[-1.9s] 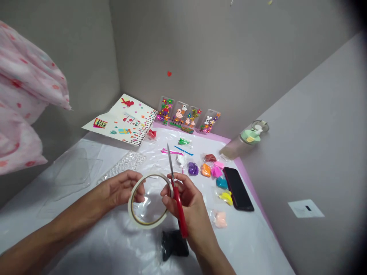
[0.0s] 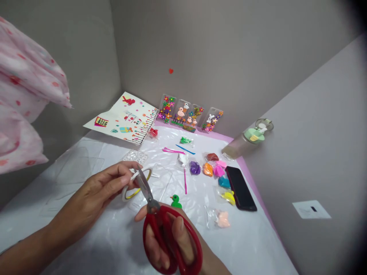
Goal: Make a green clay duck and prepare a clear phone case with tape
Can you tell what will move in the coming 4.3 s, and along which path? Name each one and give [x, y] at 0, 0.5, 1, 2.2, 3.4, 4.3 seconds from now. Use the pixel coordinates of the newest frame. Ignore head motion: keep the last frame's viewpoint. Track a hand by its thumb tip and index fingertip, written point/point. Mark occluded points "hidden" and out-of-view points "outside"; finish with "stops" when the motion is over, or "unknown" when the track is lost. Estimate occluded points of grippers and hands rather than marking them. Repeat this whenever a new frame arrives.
white tape roll with yellow core: [138, 184] [127, 182] [113, 173] [127, 190] [103, 196] [103, 196]
red-handled scissors: [155, 209] [140, 225] [118, 244] [115, 241] stops
left hand: [132, 176]/[129, 187] [119, 173]/[118, 181] [107, 176]/[108, 179] [139, 192]/[149, 179] [139, 193]/[152, 190] [144, 194]/[157, 190]
right hand: [174, 215]/[133, 225] outside/[119, 222] [121, 256]/[123, 243] [165, 183]/[166, 190] [160, 188]/[155, 189] [160, 190]/[158, 194]

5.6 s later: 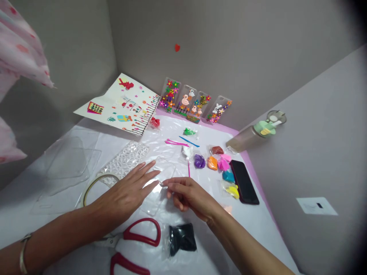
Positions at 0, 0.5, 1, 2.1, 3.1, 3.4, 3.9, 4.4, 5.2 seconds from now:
white tape roll with yellow core: [102, 192] [102, 192] [102, 192] [100, 196] [139, 185] [136, 185] [134, 190] [132, 204] [111, 198]
red-handled scissors: [118, 239] [118, 239] [118, 239] [118, 239] [118, 239] [118, 239] [118, 239] [118, 239] [110, 249]
left hand: [145, 189]/[161, 185] [147, 189]/[161, 185] [151, 187]/[160, 185] [112, 177]/[116, 176] [132, 194]/[136, 195] [136, 199]/[138, 197] [137, 203]/[138, 203] [138, 215]/[141, 208] [106, 201]/[103, 203]
right hand: [166, 186]/[163, 190] [165, 185]/[162, 191] [172, 187]/[166, 182] [166, 197]/[162, 205] [166, 191]/[161, 180] [149, 205]/[156, 196] [155, 202]/[147, 202] [144, 218]/[132, 220] [121, 253]/[123, 250]

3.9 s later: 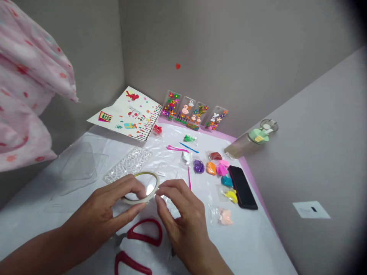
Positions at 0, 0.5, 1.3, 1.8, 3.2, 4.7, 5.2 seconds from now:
white tape roll with yellow core: [140, 188] [139, 200] [120, 196] [113, 194] [104, 183] [141, 176] [128, 204]
red-handled scissors: [122, 239] [122, 239] [115, 248] [154, 229] [124, 230] [140, 208] [140, 208]
left hand: [143, 200]/[144, 201] [145, 210]/[147, 205] [116, 199]/[112, 201] [104, 189]/[105, 191] [94, 176]/[94, 177] [139, 179]/[142, 178] unknown
right hand: [159, 199]/[152, 198] [150, 212]/[140, 213] [125, 252]/[127, 249] [161, 252]/[161, 222] [128, 252]/[127, 238] [170, 186]/[171, 193] [169, 186]/[167, 193]

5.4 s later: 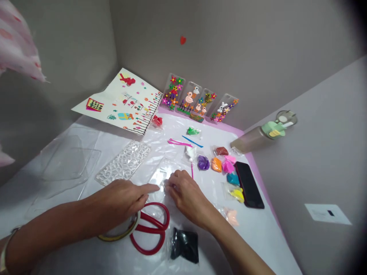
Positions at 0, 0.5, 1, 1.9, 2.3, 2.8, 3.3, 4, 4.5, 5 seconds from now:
white tape roll with yellow core: [118, 222] [115, 234] [113, 236] [117, 241] [121, 212] [112, 217] outside outside outside outside
red-handled scissors: [135, 218] [135, 218] [135, 218] [135, 218] [135, 218] [128, 234] hidden hidden outside outside
left hand: [139, 190]/[157, 190] [136, 203]/[158, 190] [138, 200]/[158, 190] [137, 206]/[161, 186] [144, 182]/[154, 168] [93, 206]/[127, 187] outside unknown
right hand: [170, 186]/[169, 195] [170, 185]/[169, 195] [170, 184]/[169, 193] [172, 185]/[172, 188] [177, 192]/[174, 197] [146, 234]/[137, 221] outside/[177, 263] unknown

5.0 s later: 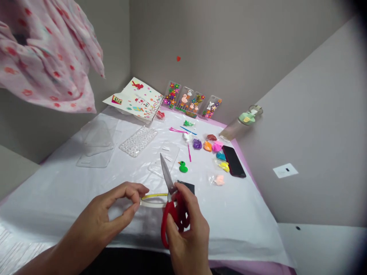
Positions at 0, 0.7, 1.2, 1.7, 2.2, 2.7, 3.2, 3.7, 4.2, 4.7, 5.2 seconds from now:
white tape roll with yellow core: [156, 200] [157, 196] [152, 176] [156, 173] [162, 178] [148, 159] [163, 147] [198, 139] [201, 138] stops
red-handled scissors: [173, 196] [169, 195] [193, 200] [154, 227] [156, 216] [162, 217] [143, 200] stops
left hand: [139, 203]/[135, 209] [141, 199]/[138, 205] [133, 186]/[133, 190] [135, 183]/[135, 186] [143, 188]/[140, 192] [130, 170]/[128, 173] [153, 158]/[150, 164] [161, 149]/[159, 153] [159, 152]/[159, 155] stops
right hand: [169, 212]/[175, 187] [170, 212]/[174, 187] [179, 212]/[191, 186] outside/[142, 233] [171, 257]/[143, 222] [140, 266]/[150, 209] [169, 179]/[168, 170] [198, 141]/[194, 139] [205, 142]/[200, 141] stops

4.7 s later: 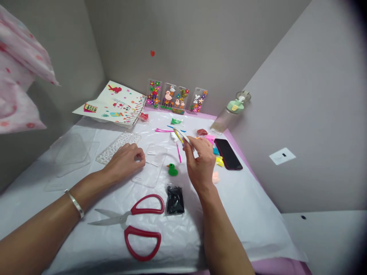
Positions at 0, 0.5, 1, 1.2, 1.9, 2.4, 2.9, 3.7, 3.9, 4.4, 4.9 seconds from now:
white tape roll with yellow core: [182, 138] [182, 138] [181, 138] [181, 138] [158, 149] [153, 155] [153, 150] [159, 150] [160, 151] [155, 154] [145, 143]
left hand: [143, 160]/[142, 163] [145, 160]/[141, 163] [143, 158]/[141, 162] [142, 158]/[141, 162] [142, 154]/[146, 144] [139, 150]/[143, 150] [139, 152]/[140, 146] [144, 151]/[142, 152] [144, 153]/[143, 154] [146, 162]/[141, 168] [127, 143]/[131, 141]
right hand: [187, 142]/[182, 140] [186, 142]/[182, 140] [187, 143]/[182, 140] [186, 143]/[181, 141] [162, 154]/[155, 151] [160, 155]/[155, 154] [158, 157]/[152, 155] [153, 158]/[151, 158] [153, 158]/[151, 158] [154, 156]/[151, 155] [134, 227]/[131, 214]

